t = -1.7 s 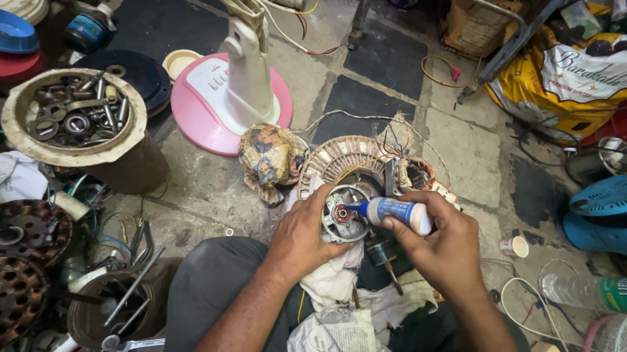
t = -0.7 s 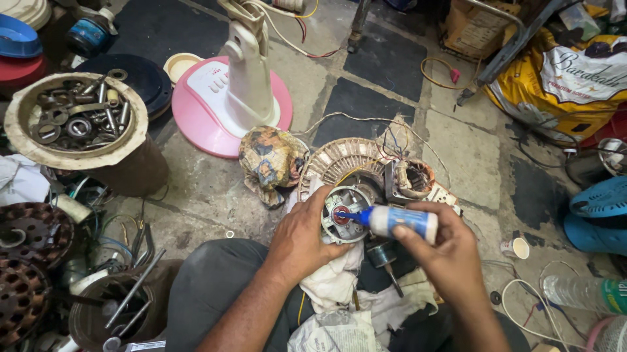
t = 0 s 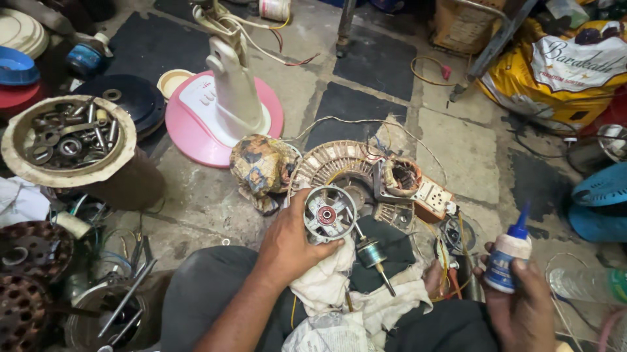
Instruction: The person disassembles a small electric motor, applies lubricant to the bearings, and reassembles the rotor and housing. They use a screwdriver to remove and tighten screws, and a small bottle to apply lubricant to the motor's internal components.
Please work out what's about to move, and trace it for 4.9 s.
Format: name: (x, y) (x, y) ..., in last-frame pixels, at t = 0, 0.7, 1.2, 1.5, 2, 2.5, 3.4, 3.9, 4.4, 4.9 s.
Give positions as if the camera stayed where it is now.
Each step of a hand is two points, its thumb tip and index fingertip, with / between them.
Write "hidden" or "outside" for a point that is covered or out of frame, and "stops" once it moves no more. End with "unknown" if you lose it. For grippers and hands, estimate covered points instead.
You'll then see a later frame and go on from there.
round grey metal motor end cover: (329, 213) (329, 213) (330, 214) (332, 221) (318, 203) (317, 203) (336, 229) (336, 228) (341, 226) (343, 226)
small white oil bottle with blue nozzle: (507, 258) (421, 232) hidden hidden hidden (425, 234) stops
small dark metal bearing retainer plate: hidden (401, 218) (401, 218) (401, 218) (407, 220) (444, 217) (341, 228) stops
left hand: (337, 244)/(308, 188) (341, 243)/(310, 187) (339, 242)/(314, 188) (340, 246)/(320, 193) (335, 231)/(296, 180) (336, 231)/(303, 178) (339, 259)/(335, 197) (338, 261)/(335, 196) (340, 257)/(333, 195) (340, 256)/(335, 197)
right hand: (520, 263)/(507, 243) (412, 240)/(426, 224) (424, 223)/(430, 207) (400, 222)/(412, 210) (400, 228)/(410, 215) (453, 219)/(454, 211) (347, 226)/(339, 213) (343, 226)/(340, 213) (386, 216)/(387, 208) (407, 219)/(409, 217)

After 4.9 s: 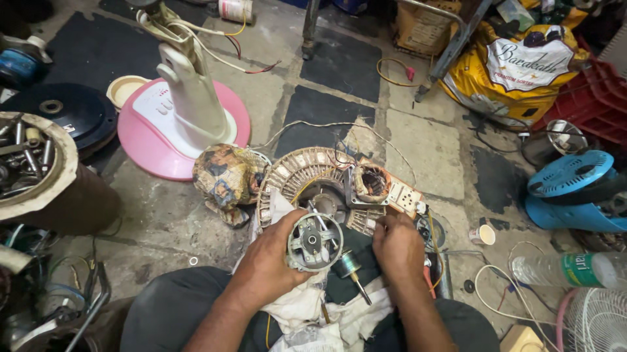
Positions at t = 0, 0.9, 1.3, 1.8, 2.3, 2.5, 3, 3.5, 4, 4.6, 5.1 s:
right hand: (379, 226)/(381, 223) (371, 229)/(375, 224) (369, 229)/(373, 225) (379, 230)/(378, 221) (317, 238)/(317, 228) (313, 237)/(315, 227) (315, 239)/(311, 227) (316, 240)/(312, 226) (312, 238)/(314, 227) (320, 237)/(323, 227) (312, 239)/(313, 226)

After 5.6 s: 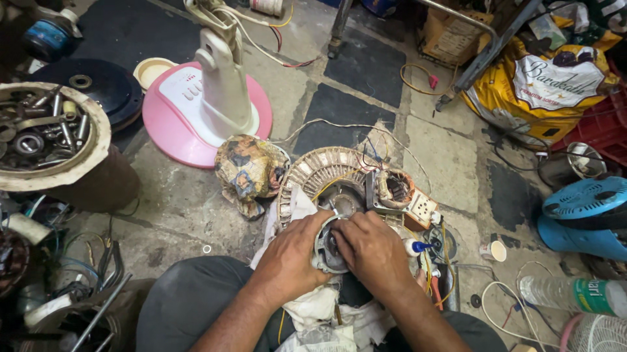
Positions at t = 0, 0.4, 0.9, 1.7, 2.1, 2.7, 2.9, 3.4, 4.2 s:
round grey metal motor end cover: (328, 245) (330, 245) (329, 246) (327, 245) (326, 247) (327, 247) (329, 246) (305, 219) (329, 251)
small dark metal bearing retainer plate: (332, 242) (333, 242) (332, 243) hidden hidden hidden hidden (307, 220) (330, 246)
yellow-handled screwdriver: (338, 314) (338, 314) (338, 314) (338, 314) (338, 314) (338, 314) (338, 314) (336, 317) (369, 248)
left hand: (329, 277)/(330, 212) (331, 278)/(329, 212) (329, 276)/(329, 212) (327, 277)/(329, 213) (327, 278)/(329, 213) (328, 279)/(330, 214) (330, 277)/(330, 214) (327, 257)/(289, 190) (335, 286)/(318, 212)
right hand: (337, 239)/(337, 227) (336, 237)/(340, 228) (334, 237)/(339, 230) (332, 232)/(342, 229) (333, 235)/(343, 231) (336, 236)/(343, 228) (334, 233)/(343, 231) (333, 329)/(343, 325) (332, 250)/(342, 240)

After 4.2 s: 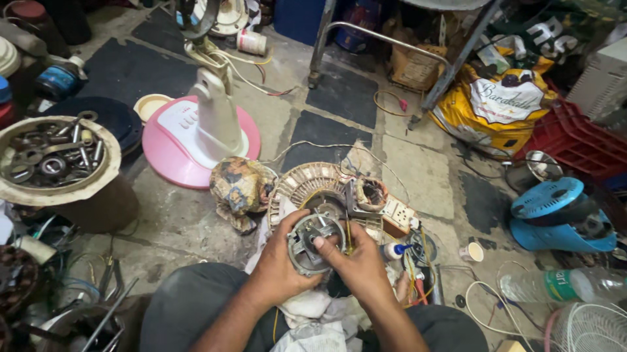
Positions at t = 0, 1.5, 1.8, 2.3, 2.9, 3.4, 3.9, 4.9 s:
round grey metal motor end cover: (315, 243) (296, 237) (299, 237) (298, 237) (300, 237) (297, 236) (297, 235) (302, 232)
yellow-handled screwdriver: (349, 238) (320, 255) (322, 255) (313, 244) (316, 238) (322, 246) (320, 247) hidden
left hand: (322, 273)/(303, 210) (298, 238)/(296, 214) (298, 239)/(296, 216) (299, 243)/(299, 218) (292, 246)/(299, 216) (299, 241)/(298, 220) stops
right hand: (318, 243)/(326, 235) (318, 263)/(314, 243) (318, 260)/(313, 241) (319, 246)/(322, 243) (319, 243)/(325, 242) (308, 248)/(318, 237) (307, 252)/(314, 238) (318, 249)/(325, 245)

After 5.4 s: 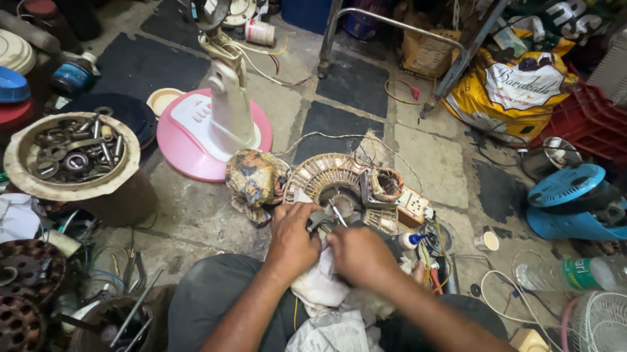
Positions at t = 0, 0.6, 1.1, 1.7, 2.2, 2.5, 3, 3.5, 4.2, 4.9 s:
round grey metal motor end cover: (321, 223) (321, 222) (305, 221) (303, 211) (294, 224) (293, 224) (305, 230) (311, 233) (310, 234) (311, 239)
yellow-handled screwdriver: hidden hidden (341, 225) (334, 241) (329, 254) (326, 252) (315, 245) (337, 263) (336, 262) (318, 250)
left hand: (317, 239)/(320, 211) (314, 240)/(319, 209) (277, 198)/(307, 198) (255, 198)/(295, 192) (258, 196)/(290, 196) (258, 195)/(289, 195) (277, 197)/(295, 204) (286, 201)/(301, 209) (288, 202)/(304, 209) (291, 205)/(304, 216)
right hand: (331, 239)/(336, 242) (328, 234)/(333, 246) (331, 236)/(328, 232) (322, 227)/(317, 231) (325, 261)/(319, 244) (322, 258)/(314, 242) (331, 258)/(319, 243) (325, 249)/(316, 263) (327, 248)/(337, 249) (324, 264)/(333, 261)

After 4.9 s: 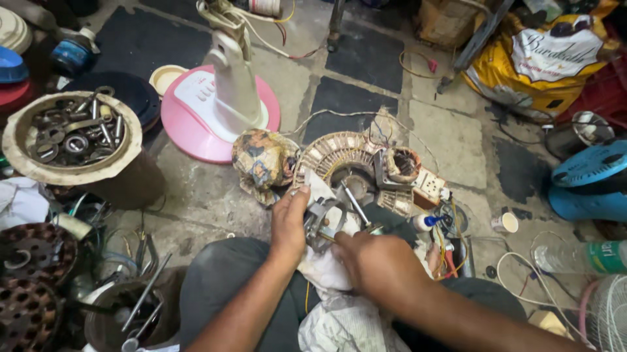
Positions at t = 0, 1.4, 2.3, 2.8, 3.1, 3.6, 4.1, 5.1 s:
round grey metal motor end cover: (323, 225) (315, 216) (308, 217) (312, 217) (317, 219) (327, 225) stops
yellow-handled screwdriver: (330, 238) (332, 234) (381, 245) (356, 253) (355, 253) (332, 242) stops
left hand: (302, 190)/(316, 201) (285, 188)/(297, 186) (285, 184)/(314, 191) (285, 185)/(314, 186) (287, 186)/(318, 190) (304, 195)/(315, 207) (307, 193)/(318, 205) (311, 194)/(318, 204)
right hand: (337, 252)/(346, 249) (322, 236)/(324, 221) (371, 246)/(377, 235) (347, 258)/(345, 247) (349, 257)/(349, 246) (339, 252)/(342, 254) (337, 247)/(335, 266) (344, 256)/(342, 245)

